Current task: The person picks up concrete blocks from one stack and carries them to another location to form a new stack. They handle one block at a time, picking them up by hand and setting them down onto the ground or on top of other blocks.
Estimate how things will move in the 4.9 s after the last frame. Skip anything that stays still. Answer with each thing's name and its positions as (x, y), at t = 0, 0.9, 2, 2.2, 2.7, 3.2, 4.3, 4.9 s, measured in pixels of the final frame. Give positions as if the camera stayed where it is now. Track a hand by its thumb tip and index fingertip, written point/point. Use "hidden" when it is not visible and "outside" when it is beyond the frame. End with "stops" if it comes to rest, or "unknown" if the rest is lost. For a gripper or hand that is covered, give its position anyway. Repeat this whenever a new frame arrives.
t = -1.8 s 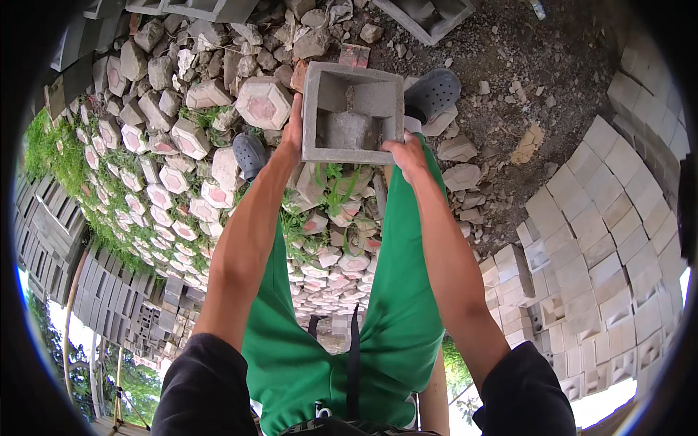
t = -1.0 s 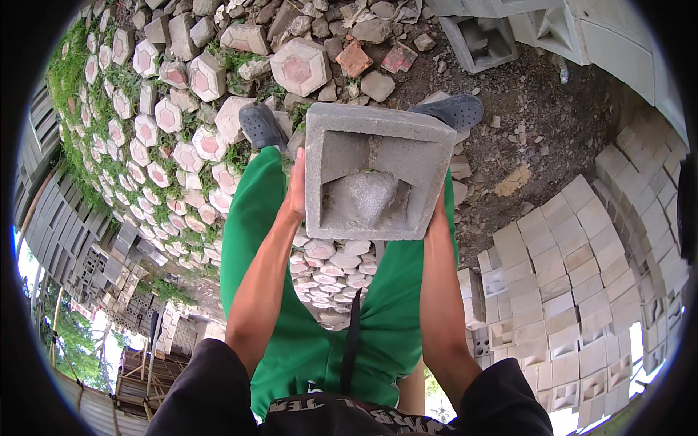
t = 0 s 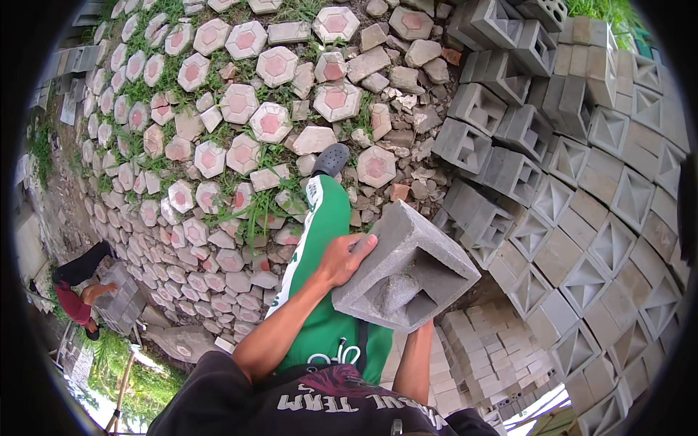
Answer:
square concrete block with rounded centre: (406, 269) (444, 225) (437, 74) outside outside hidden hidden hidden
left hand: (375, 238)/(372, 244) (383, 214)/(391, 227) (299, 46)/(345, 72) outside/(280, 19) unknown
right hand: (438, 280)/(423, 267) (507, 214)/(483, 202) (491, 56)/(466, 51) outside outside unknown

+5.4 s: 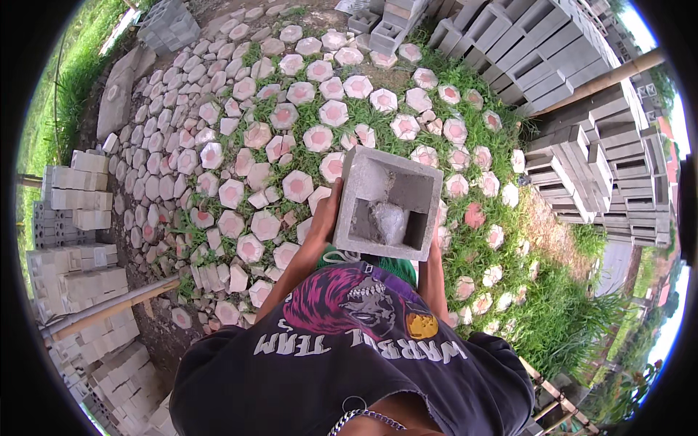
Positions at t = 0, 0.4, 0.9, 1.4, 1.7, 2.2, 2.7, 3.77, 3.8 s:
square concrete block with rounded centre: (388, 205) (341, 183) (293, 164) (292, 155) (282, 147) (285, 87) (290, 46) outside outside
left hand: (335, 185)/(345, 205) (285, 187)/(301, 196) (231, 166)/(259, 184) (230, 161)/(260, 178) (223, 154)/(253, 161) (230, 86)/(256, 95) (245, 36)/(264, 48) outside outside
right hand: (428, 219)/(417, 214) (378, 170)/(366, 170) (334, 148)/(323, 150) (333, 138)/(324, 140) (321, 123)/(313, 127) (320, 70)/(311, 78) (324, 36)/(315, 43) outside outside

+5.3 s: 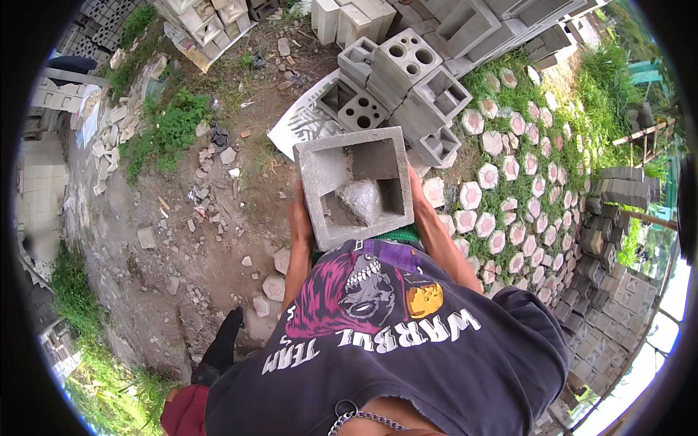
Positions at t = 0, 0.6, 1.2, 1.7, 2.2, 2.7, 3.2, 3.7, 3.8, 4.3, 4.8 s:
square concrete block with rounded centre: (356, 186) (288, 67) (308, 93) (326, 90) (328, 90) (340, 97) (340, 90) (340, 90) (340, 90) hidden hidden
left hand: (294, 182)/(318, 183) (243, 75)/(260, 87) (291, 90)/(291, 104) (315, 85)/(321, 93) (315, 82)/(320, 92) (332, 86)/(336, 97) (319, 124)/(312, 130) (365, 152)/(350, 152) (380, 168)/(367, 164) (448, 229)/(434, 213) (513, 248)/(501, 238)
right hand: (405, 153)/(381, 153) (309, 98)/(314, 93) (311, 121)/(317, 121) (333, 108)/(342, 108) (325, 111)/(323, 123) (337, 113)/(332, 122) (326, 125)/(317, 129) (360, 174)/(353, 172) (371, 188)/(364, 185) (423, 244)/(410, 235) (495, 263)/(489, 263)

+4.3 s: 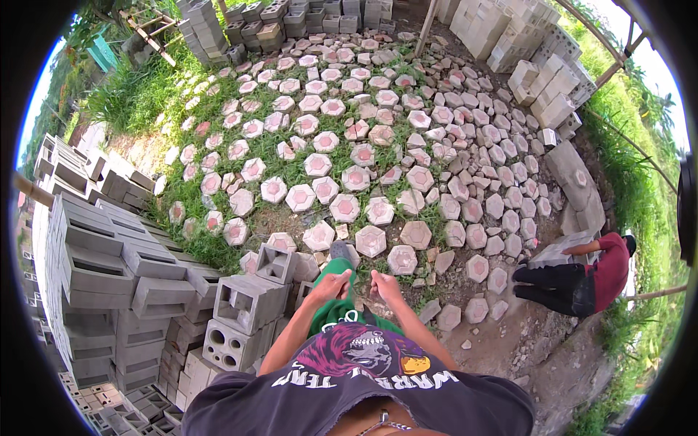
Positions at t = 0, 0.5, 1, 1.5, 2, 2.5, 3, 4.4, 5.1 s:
left hand: (348, 270)/(343, 290) (325, 188)/(323, 208) (313, 143)/(317, 151) (306, 101)/(310, 100) (297, 47)/(301, 49) (307, 32)/(310, 37) (312, 7)/(312, 14) outside outside
right hand: (373, 270)/(372, 285) (350, 196)/(353, 200) (342, 133)/(345, 147) (334, 88)/(338, 97) (319, 50)/(321, 60) (328, 36)/(328, 40) (336, 8)/(336, 13) outside (371, 1)/(371, 2)

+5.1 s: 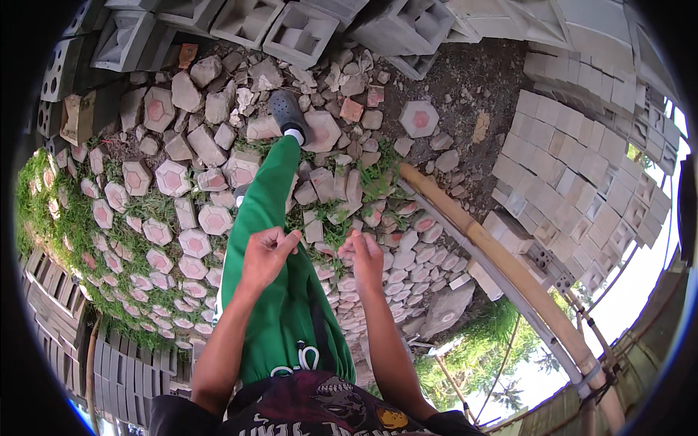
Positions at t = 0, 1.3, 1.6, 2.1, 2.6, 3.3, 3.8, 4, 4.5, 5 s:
square concrete block with angular centre: (418, 22) (416, 21) (419, 21) (420, 56) (370, 122) (306, 204) (268, 302) (238, 324) (169, 365) (181, 392)
left hand: (295, 234)/(280, 254) (396, 21)/(366, 17) (396, 18)/(380, 21) (409, 66)/(399, 81) (314, 157)/(343, 147) (272, 242)/(282, 211) (282, 328)/(271, 301) (267, 343)/(251, 319) (218, 368)/(201, 349) (227, 394)/(211, 376)
right hand: (357, 233)/(348, 242) (417, 44)/(422, 44) (415, 48)/(412, 50) (444, 74)/(439, 67) (407, 120)/(397, 105) (337, 194)/(325, 159) (205, 277)/(226, 259) (171, 301)/(190, 280) (117, 351)/(136, 334) (144, 385)/(155, 365)

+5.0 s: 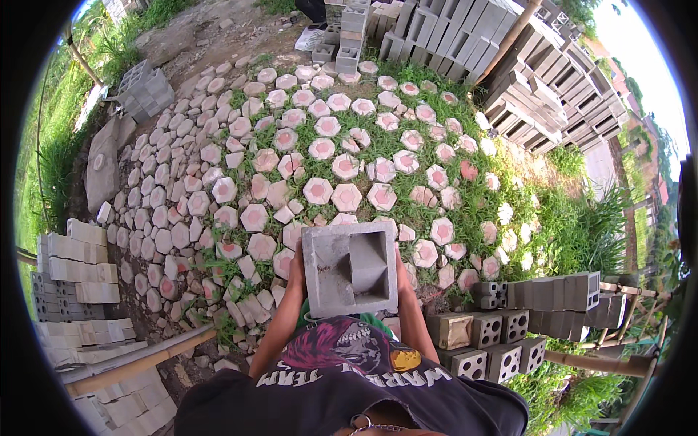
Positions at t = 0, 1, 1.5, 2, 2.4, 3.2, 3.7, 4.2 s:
square concrete block with angular centre: (349, 268) (330, 107) (321, 61) (313, 29) (304, 14) outside outside outside
left hand: (298, 241)/(316, 242) (291, 96)/(303, 105) (285, 58)/(298, 63) (287, 26)/(296, 32) (281, 14)/(290, 18) outside outside outside
right hand: (398, 246)/(378, 248) (360, 85)/(349, 97) (344, 41)/(336, 57) (334, 16)/(327, 25) (323, 0)/(316, 9) outside outside outside

